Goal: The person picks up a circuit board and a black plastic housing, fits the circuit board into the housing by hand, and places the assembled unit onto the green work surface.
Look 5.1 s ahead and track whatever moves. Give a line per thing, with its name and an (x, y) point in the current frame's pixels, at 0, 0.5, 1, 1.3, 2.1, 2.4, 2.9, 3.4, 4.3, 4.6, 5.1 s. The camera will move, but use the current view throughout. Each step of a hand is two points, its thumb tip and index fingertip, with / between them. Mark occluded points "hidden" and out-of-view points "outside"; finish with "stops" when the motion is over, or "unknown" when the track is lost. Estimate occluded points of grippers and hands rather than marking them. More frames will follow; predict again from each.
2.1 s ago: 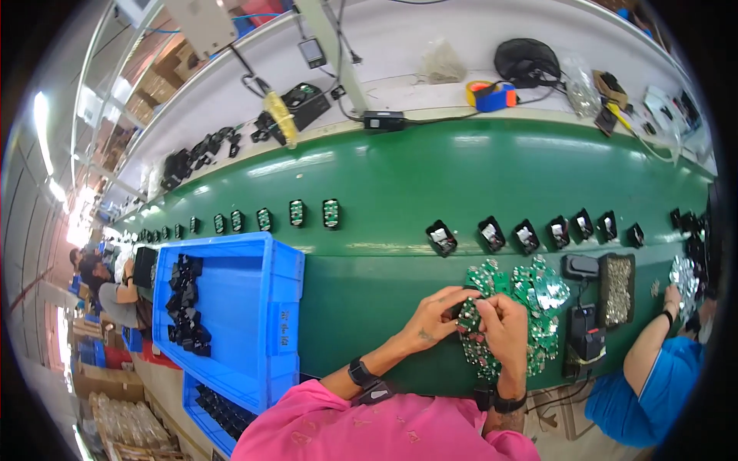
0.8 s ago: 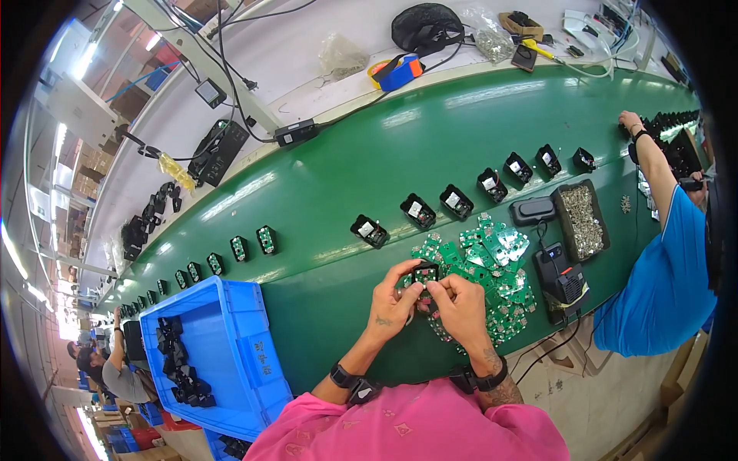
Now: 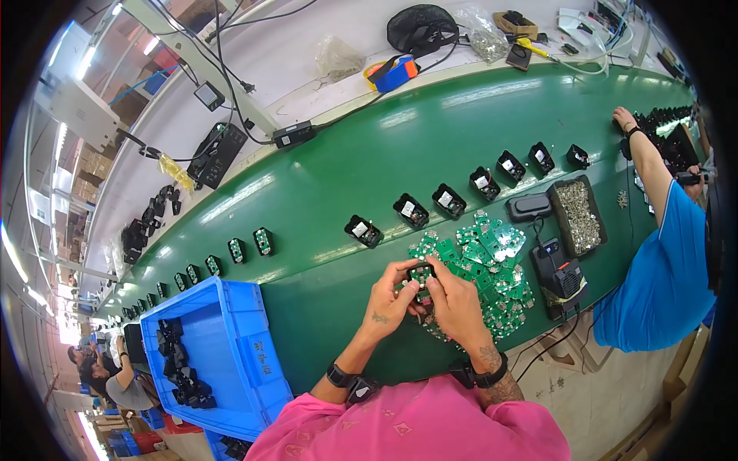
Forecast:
black plastic housing: (421, 281) (416, 284) (404, 294) (377, 285) (305, 222) stops
green circuit board: (421, 278) (416, 283) (392, 283) (377, 284) (305, 221) stops
black plastic housing: (363, 230) (363, 230) (363, 230) (363, 230) (363, 230) (372, 233) (401, 294) (426, 302) (429, 280) (443, 283) (439, 282)
green circuit board: hidden hidden hidden hidden hidden hidden (452, 237) (427, 276) (438, 295) stops
left hand: (414, 283)/(415, 262) (410, 284)/(414, 261) (402, 296)/(402, 269) (378, 287)/(376, 264) (382, 232)/(352, 211) (395, 238)/(372, 211) (405, 276)/(424, 270) (428, 282)/(443, 285) (439, 297)/(436, 265) (442, 303)/(440, 268) (439, 304)/(435, 266)
right hand: (430, 283)/(430, 260) (426, 285)/(425, 260) (417, 297)/(419, 275) (393, 290)/(396, 260) (449, 278)/(460, 264) (441, 253)/(457, 228) (460, 235)/(463, 228) (448, 281)/(443, 273) (464, 299)/(454, 284) (454, 297)/(445, 289) (453, 304)/(456, 303)

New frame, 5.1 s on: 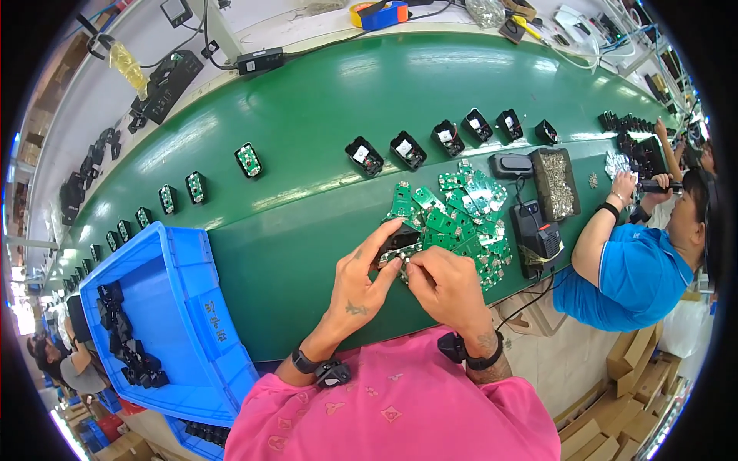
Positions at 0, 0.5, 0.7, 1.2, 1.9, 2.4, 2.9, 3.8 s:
black plastic housing: (401, 240) (404, 241) (401, 239) (390, 241) (392, 254) (385, 241) (407, 242) (416, 237)
green circuit board: (398, 259) (410, 262) (410, 258) (388, 262) (402, 271) (382, 249) (405, 257) (415, 239)
left hand: (398, 262)/(395, 221) (402, 267)/(418, 234) (402, 267)/(419, 233) (389, 266)/(384, 222) (391, 268)/(391, 234) (387, 250)/(381, 216) (397, 254)/(403, 217) (403, 242)/(404, 219)
right hand: (414, 264)/(417, 264) (417, 271)/(423, 272) (415, 270)/(419, 270) (408, 253)/(416, 253) (403, 255)/(400, 263) (390, 273)/(387, 279) (415, 262)/(414, 271) (424, 246)/(425, 253)

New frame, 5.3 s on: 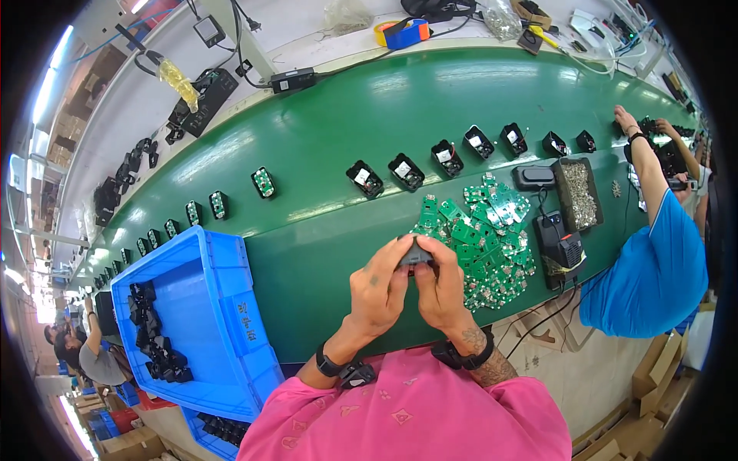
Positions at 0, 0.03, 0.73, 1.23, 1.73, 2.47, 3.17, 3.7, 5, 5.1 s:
black plastic housing: (415, 254) (418, 257) (411, 265) (332, 214) (293, 183) stops
green circuit board: hidden hidden (411, 255) (333, 213) (293, 181) stops
black plastic housing: (364, 179) (364, 179) (364, 179) (364, 179) (364, 179) (399, 231) (405, 251) (409, 269) (424, 250) (419, 248)
green circuit board: hidden hidden hidden hidden hidden (414, 230) (409, 254) (424, 263) (418, 258) (414, 257)
left hand: (401, 264)/(406, 237) (402, 267)/(409, 241) (397, 253)/(410, 256) (350, 229)/(321, 197) (379, 207)/(338, 171) (413, 255)/(388, 206) (419, 276)/(420, 259) (412, 272)/(421, 264) (425, 264)/(421, 229) (419, 264)/(415, 229)
right hand: (417, 263)/(421, 240) (418, 265)/(423, 242) (403, 284)/(421, 236) (420, 275)/(429, 247) (428, 229)/(443, 213) (424, 230)/(408, 234) (434, 255)/(424, 256) (446, 253)/(438, 269) (434, 258)/(425, 257) (427, 258)/(419, 256)

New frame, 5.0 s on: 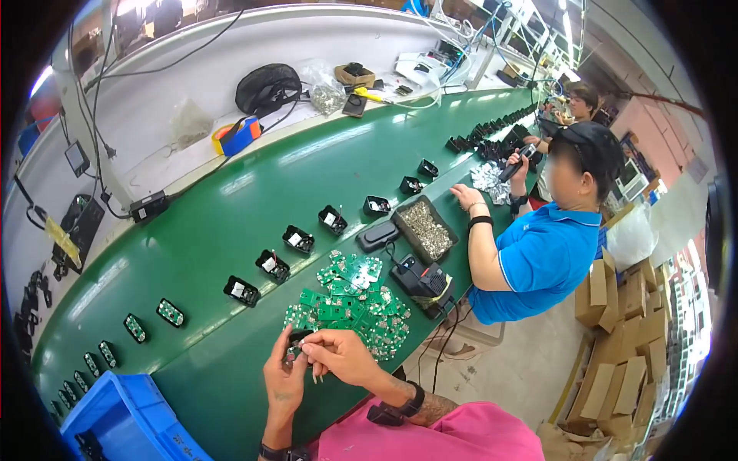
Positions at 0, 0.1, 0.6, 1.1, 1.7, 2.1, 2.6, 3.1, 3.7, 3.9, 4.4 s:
black plastic housing: (297, 342) (292, 343) (272, 338) (280, 342) (287, 345) (283, 346) (285, 341) (295, 336) (299, 342) (292, 343) (290, 344)
green circuit board: (295, 352) (289, 352) (262, 351) (273, 352) (289, 346) (287, 351) (294, 346) (307, 356) (301, 355) (298, 350) (286, 345)
left hand: (304, 354)/(288, 325) (299, 356)/(283, 327) (288, 355)/(262, 327) (294, 359)/(274, 327) (294, 358)/(277, 329) (295, 361)/(275, 329) (303, 362)/(271, 328) (306, 350)/(290, 323) (305, 343)/(297, 312) (304, 345)/(287, 310) (293, 356)/(280, 326)
right hand: (307, 347)/(301, 348) (301, 349)/(295, 349) (298, 353)/(300, 352) (308, 358)/(309, 355) (304, 357)/(310, 356) (300, 345)/(306, 343) (302, 347)/(299, 349) (309, 347)/(320, 352) (316, 343)/(321, 344) (317, 336)/(321, 335) (306, 341)/(318, 348)

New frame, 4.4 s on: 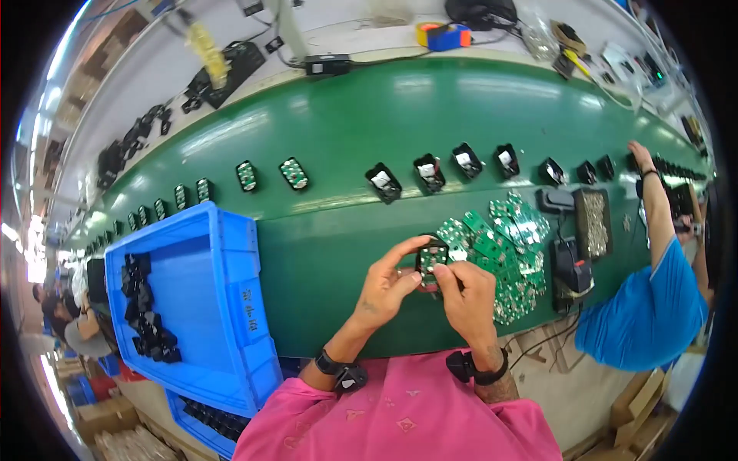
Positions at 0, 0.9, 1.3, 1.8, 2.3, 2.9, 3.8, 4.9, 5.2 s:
black plastic housing: (432, 263) (436, 268) (451, 277) (430, 272) (362, 231) (317, 170) stops
green circuit board: (432, 263) (436, 271) (433, 268) (430, 265) (364, 230) (317, 169) stops
black plastic housing: (384, 182) (384, 182) (384, 182) (384, 182) (384, 182) (384, 182) (396, 280) (409, 318) (438, 344)
green circuit board: hidden hidden hidden hidden hidden hidden (456, 271) (456, 315) (453, 309)
left hand: (418, 274)/(423, 238) (429, 271)/(431, 247) (433, 280)/(438, 257) (419, 252)/(426, 263) (372, 250)/(355, 212) (371, 203)/(333, 166) (377, 266)/(399, 262) (415, 308)/(423, 318) (449, 330)/(451, 340)
right hand: (441, 267)/(446, 279) (444, 270)/(445, 243) (442, 282)/(453, 260) (418, 290)/(441, 250) (391, 312)/(403, 270) (446, 295)/(460, 277) (459, 271)/(454, 265) (469, 315)/(469, 306) (468, 312)/(472, 303)

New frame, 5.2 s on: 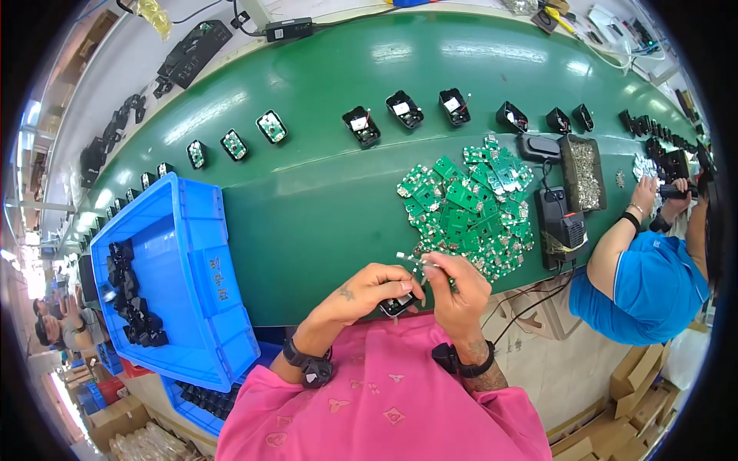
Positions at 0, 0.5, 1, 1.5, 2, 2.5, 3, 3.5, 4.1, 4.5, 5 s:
black plastic housing: (398, 301) (416, 286) (415, 291) (432, 300) (450, 309) (468, 318) (421, 293) (412, 259) (381, 142) (381, 148) (399, 155)
green circuit board: (415, 262) (422, 258) (407, 258) hidden hidden hidden hidden (395, 253) (403, 175) (401, 180) (416, 190)
left hand: (412, 285)/(418, 298) (427, 274)/(432, 281) (400, 264)/(406, 268) (400, 246)/(401, 232) (442, 294)/(454, 255) (441, 307)/(439, 266) (407, 286)/(403, 248) (407, 249)/(410, 213) (396, 188)/(385, 143) (393, 193)/(385, 147) (401, 202)/(410, 158)
right hand: (433, 265)/(436, 255) (440, 266)/(444, 258) (419, 281)/(420, 265) (433, 279)/(431, 270) (464, 314)/(463, 302) (459, 318)/(463, 308) (412, 306)/(410, 296) (413, 250)/(407, 240) (416, 187)/(420, 186) (410, 196)/(411, 193) (423, 208)/(425, 203)

